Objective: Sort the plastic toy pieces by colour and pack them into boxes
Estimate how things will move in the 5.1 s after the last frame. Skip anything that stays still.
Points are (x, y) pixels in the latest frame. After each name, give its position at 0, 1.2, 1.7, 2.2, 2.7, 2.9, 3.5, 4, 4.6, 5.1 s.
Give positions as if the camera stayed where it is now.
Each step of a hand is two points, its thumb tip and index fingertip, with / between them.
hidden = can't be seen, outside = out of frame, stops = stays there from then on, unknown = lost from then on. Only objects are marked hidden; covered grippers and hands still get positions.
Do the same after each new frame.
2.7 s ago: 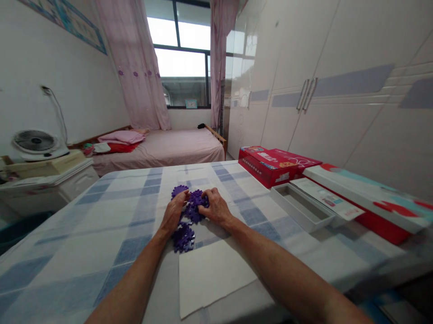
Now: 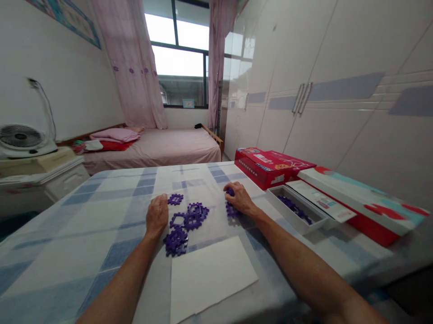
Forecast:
bunch of purple plastic toy pieces: (231, 204) (294, 217) (302, 213) (303, 213) hidden hidden hidden hidden hidden hidden
bunch of purple plastic toy pieces: (196, 215) (196, 215) (196, 215) (196, 215) (196, 215) (196, 215) (193, 218) (286, 189) (285, 196) (283, 195)
right hand: (228, 194)/(224, 191) (298, 199)/(291, 200) (305, 205)/(300, 202) (306, 209)/(297, 207) (236, 214)/(229, 201) (192, 225)/(196, 200) (193, 225)/(188, 209) (283, 184)/(280, 174) (285, 197)/(280, 194) (278, 193)/(273, 191)

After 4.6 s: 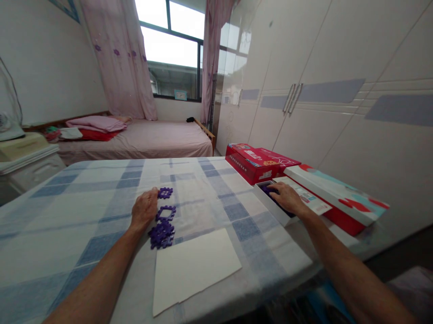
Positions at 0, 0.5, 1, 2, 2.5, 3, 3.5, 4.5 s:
pair of purple plastic toy frames: (165, 197) (165, 197) (165, 197) (164, 210) (218, 180) (285, 195) (274, 192) hidden
right hand: (271, 192)/(266, 188) (265, 187)/(261, 186) (177, 201)/(172, 190) (167, 216)/(168, 199) (225, 185)/(218, 175) (294, 197)/(282, 190) (275, 195)/(269, 192) (154, 252)/(161, 230)

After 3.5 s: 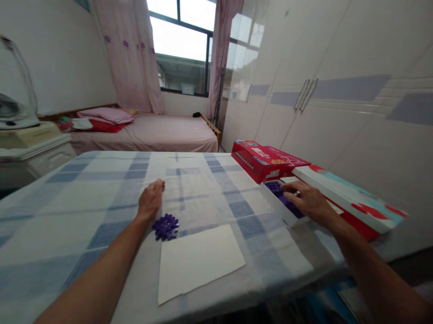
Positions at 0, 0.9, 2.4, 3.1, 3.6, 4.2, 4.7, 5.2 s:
stack of purple plastic toy pieces: (166, 227) (161, 232) (284, 192) hidden hidden hidden hidden hidden
white cardboard lid: (199, 261) (199, 261) (199, 261) (201, 264) (208, 231) (294, 187) (291, 196) (286, 196)
right hand: (283, 194)/(277, 191) (159, 243)/(167, 222) (283, 195)/(279, 188) (228, 284)/(216, 233) (237, 239)/(226, 234) (315, 190)/(309, 183) (288, 204)/(295, 191) (282, 204)/(283, 194)

